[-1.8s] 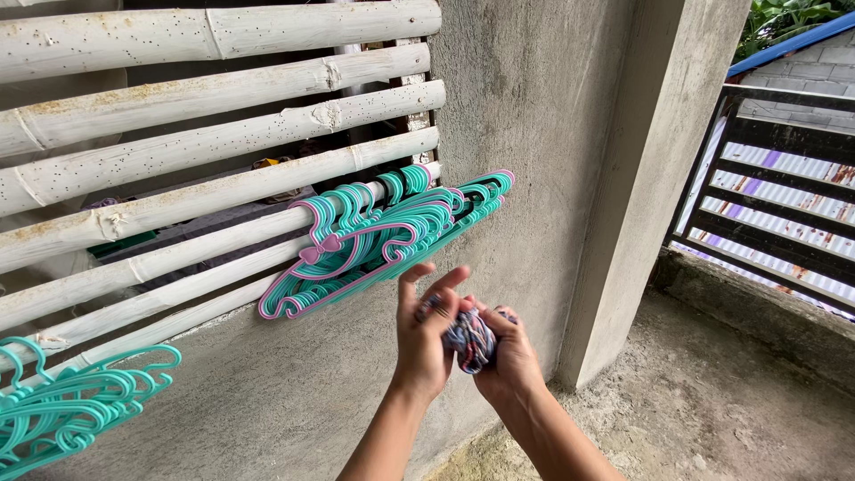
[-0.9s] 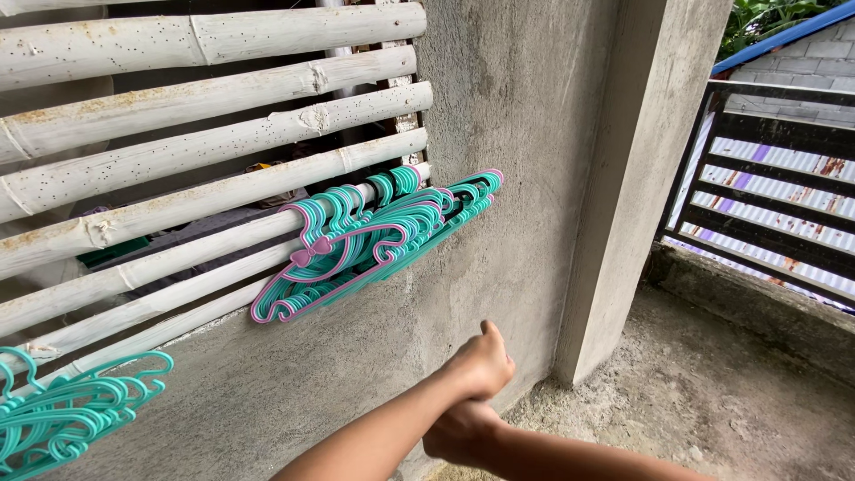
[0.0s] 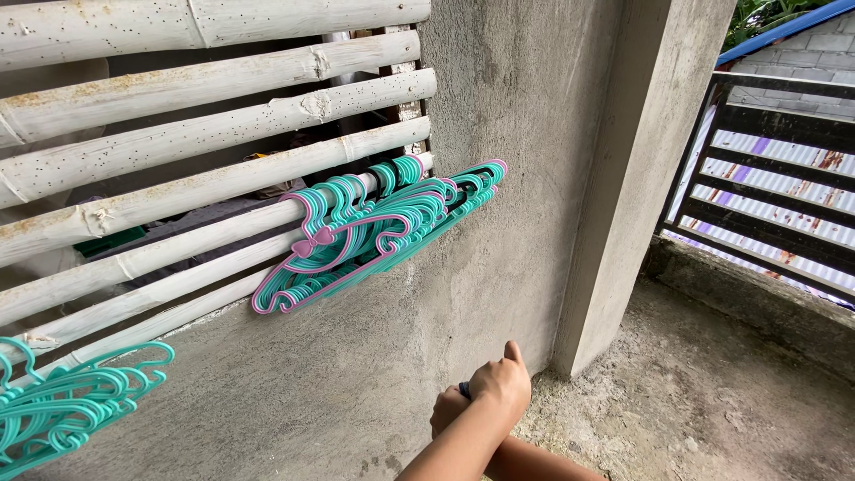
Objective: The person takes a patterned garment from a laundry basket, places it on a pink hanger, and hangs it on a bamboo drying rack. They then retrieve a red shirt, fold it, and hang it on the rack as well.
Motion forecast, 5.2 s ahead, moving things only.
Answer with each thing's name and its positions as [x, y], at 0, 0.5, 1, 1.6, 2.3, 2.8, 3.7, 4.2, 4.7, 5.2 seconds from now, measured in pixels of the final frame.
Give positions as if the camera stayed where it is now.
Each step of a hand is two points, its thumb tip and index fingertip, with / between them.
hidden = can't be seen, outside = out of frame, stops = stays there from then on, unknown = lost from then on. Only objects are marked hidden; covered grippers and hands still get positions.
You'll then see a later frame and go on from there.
gray-blue patterned shorts: [464, 389] [455, 386] [442, 389] [464, 398] [455, 397] [464, 372] [455, 392] [457, 420] [415, 399] [431, 412]
left hand: [509, 382]/[502, 354] [465, 349]/[462, 372] [436, 326]/[428, 334] [447, 378]/[437, 376] [397, 367]/[397, 363] [345, 359]/[386, 346] [344, 368]/[360, 374] [456, 403]/[431, 322] [452, 330]/[452, 326] [425, 330]/[399, 307]
right hand: [441, 444]/[448, 437] [450, 461]/[443, 451] [453, 377]/[453, 376] [480, 326]/[475, 335] [499, 355]/[490, 349] [551, 308]/[531, 302] [544, 326]/[540, 329] [448, 368]/[440, 325] [449, 395]/[439, 395] [451, 391]/[447, 393]

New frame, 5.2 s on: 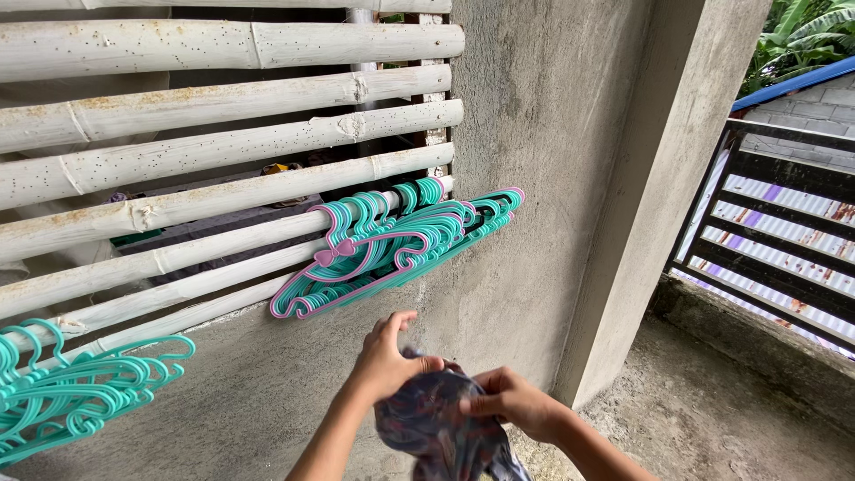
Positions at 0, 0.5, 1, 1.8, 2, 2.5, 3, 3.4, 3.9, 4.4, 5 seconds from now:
gray-blue patterned shorts: [441, 425] [511, 399] [504, 382] [479, 379] [495, 381] [489, 408] [488, 417] [508, 431] [474, 440] [461, 434] [466, 421]
left hand: [439, 344]/[415, 320] [496, 430]/[489, 418] [471, 386]/[481, 406] [444, 396]/[433, 362] [452, 394]/[446, 375] [468, 392]/[454, 358] [482, 417]/[464, 365] [459, 398]/[456, 380] [467, 407]/[455, 405] [449, 379]/[456, 383] [440, 398]/[443, 395]
right hand: [462, 405]/[456, 408] [494, 358]/[497, 324] [506, 351]/[521, 294] [529, 388]/[548, 319] [515, 374]/[545, 320] [516, 367]/[516, 351] [510, 401]/[523, 367] [506, 391]/[507, 382] [510, 374]/[514, 353] [508, 383]/[516, 395] [499, 362]/[499, 345]

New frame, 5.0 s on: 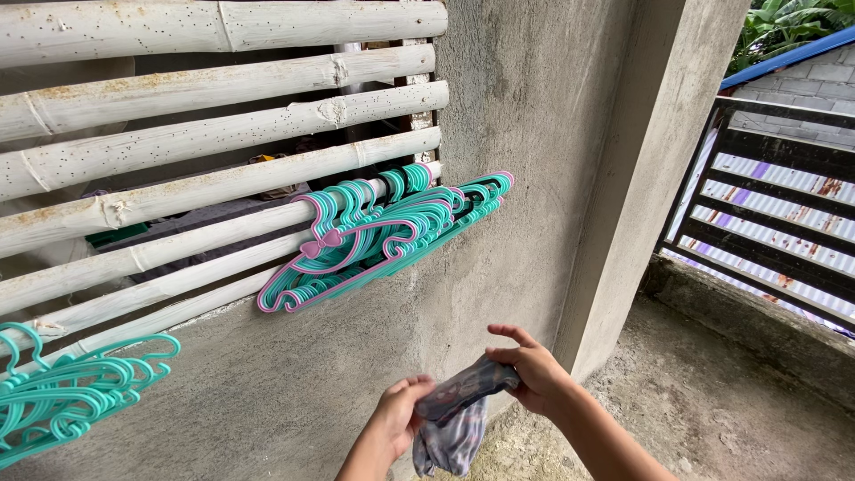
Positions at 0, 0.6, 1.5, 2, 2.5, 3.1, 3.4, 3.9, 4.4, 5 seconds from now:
gray-blue patterned shorts: [458, 408] [471, 383] [487, 400] [480, 393] [484, 399] [482, 424] [472, 418] [471, 408] [476, 412] [476, 399]
left hand: [432, 386]/[434, 383] [480, 464]/[469, 443] [476, 365]/[476, 359] [472, 387]/[443, 366] [459, 382]/[457, 379] [465, 377]/[457, 359] [463, 386]/[456, 368] [444, 395]/[443, 371] [445, 392]/[437, 371] [451, 375]/[447, 352]
right hand: [489, 348]/[489, 332] [474, 288]/[469, 283] [505, 378]/[503, 407] [512, 344]/[508, 336] [506, 372]/[522, 341] [504, 372]/[526, 337] [495, 376]/[527, 348] [506, 374]/[507, 355] [504, 382]/[504, 358] [499, 379]/[539, 333]

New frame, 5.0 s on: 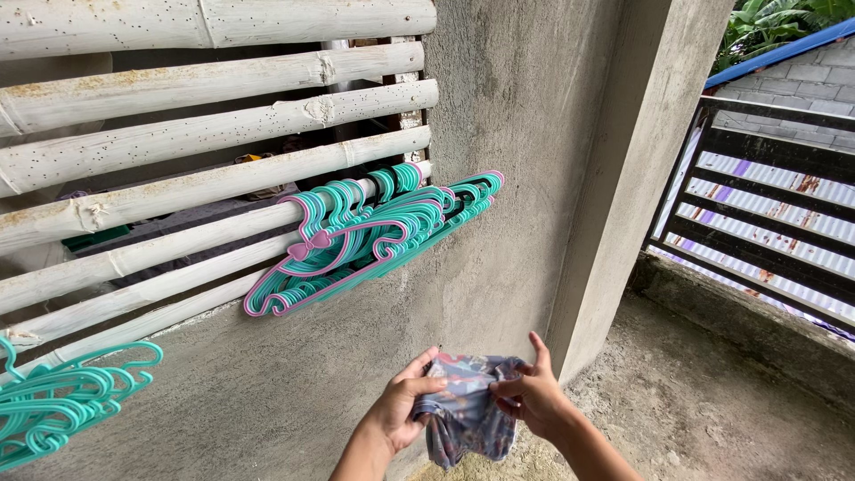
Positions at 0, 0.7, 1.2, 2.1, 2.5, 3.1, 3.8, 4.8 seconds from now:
gray-blue patterned shorts: [470, 405] [471, 424] [477, 441] [449, 426] [416, 430] [400, 430] [329, 411] [294, 381]
pink hanger with bow: [318, 258] [318, 258] [318, 258] [318, 258] [318, 258] [318, 258] [318, 258] [313, 277]
left hand: [444, 381]/[440, 356] [479, 382]/[476, 389] [427, 417]/[401, 379] [428, 389]/[415, 390] [411, 347]/[403, 353] [347, 395]/[346, 392] [278, 380]/[288, 376] [278, 343]/[292, 334]
right hand: [493, 385]/[534, 337] [486, 461]/[475, 435] [473, 371]/[477, 380] [515, 373]/[532, 377] [420, 419]/[427, 403] [419, 402]/[398, 388] [344, 379]/[322, 372] [356, 245]/[353, 246]

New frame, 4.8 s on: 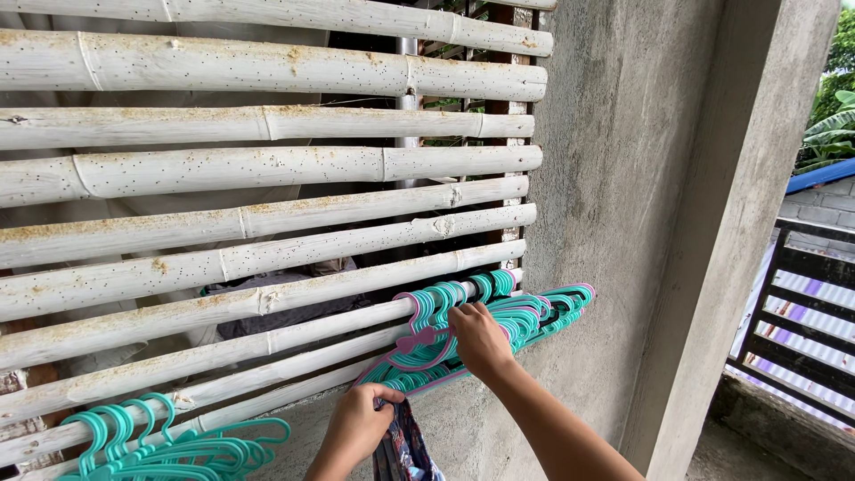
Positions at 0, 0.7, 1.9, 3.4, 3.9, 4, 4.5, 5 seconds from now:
gray-blue patterned shorts: [401, 448] [392, 476] outside outside outside outside outside outside
pink hanger with bow: [421, 350] [406, 347] [483, 371] [514, 455] [509, 464] [500, 472] outside outside
left hand: [390, 408]/[399, 402] [386, 434]/[402, 431] [447, 427]/[447, 409] [454, 475]/[446, 456] outside outside outside outside
right hand: [457, 325]/[453, 325] [428, 329]/[425, 321] [494, 400]/[494, 393] [540, 446]/[525, 441] [524, 449]/[512, 450] [518, 455]/[504, 454] outside outside

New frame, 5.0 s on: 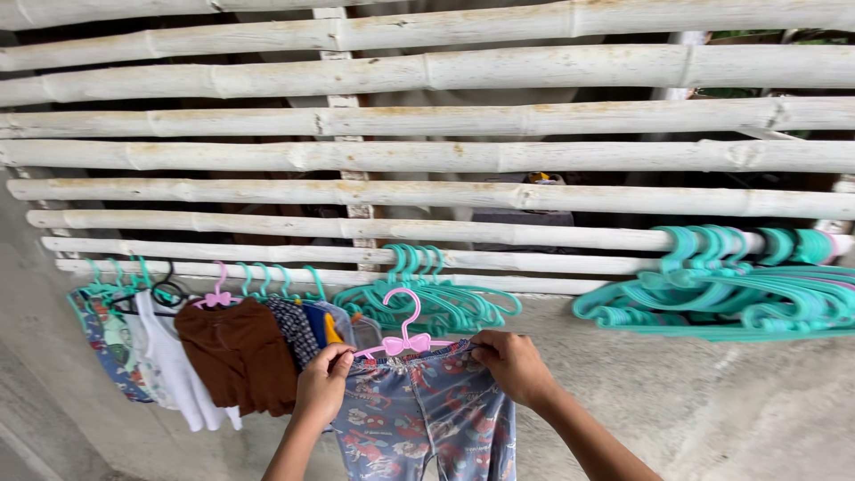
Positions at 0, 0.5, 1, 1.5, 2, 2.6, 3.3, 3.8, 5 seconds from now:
gray-blue patterned shorts: [425, 412] [402, 375] [438, 356] [406, 351] [413, 357] [383, 349] [378, 355] stops
pink hanger with bow: [406, 345] [392, 317] [413, 315] [392, 315] [389, 310] [361, 301] [348, 302] stops
light blue garment on teal hanger: [341, 325] [341, 325] [357, 381] [341, 374] [336, 394] [336, 379] [330, 384] [343, 358] [340, 344]
left hand: [352, 354]/[353, 350] [349, 329]/[358, 320] [376, 339]/[378, 319] [363, 342]/[361, 332] [354, 341]/[349, 328] [361, 346]/[350, 344] [354, 345]/[347, 343] [385, 333]/[384, 329] [439, 311]/[440, 299]
right hand: [480, 352]/[476, 344] [463, 314]/[458, 310] [477, 303]/[471, 305] [455, 304]/[446, 302] [451, 308]/[442, 302] [411, 308]/[411, 306] [390, 318]/[391, 317] [437, 284]/[434, 284] [470, 295]/[473, 302]

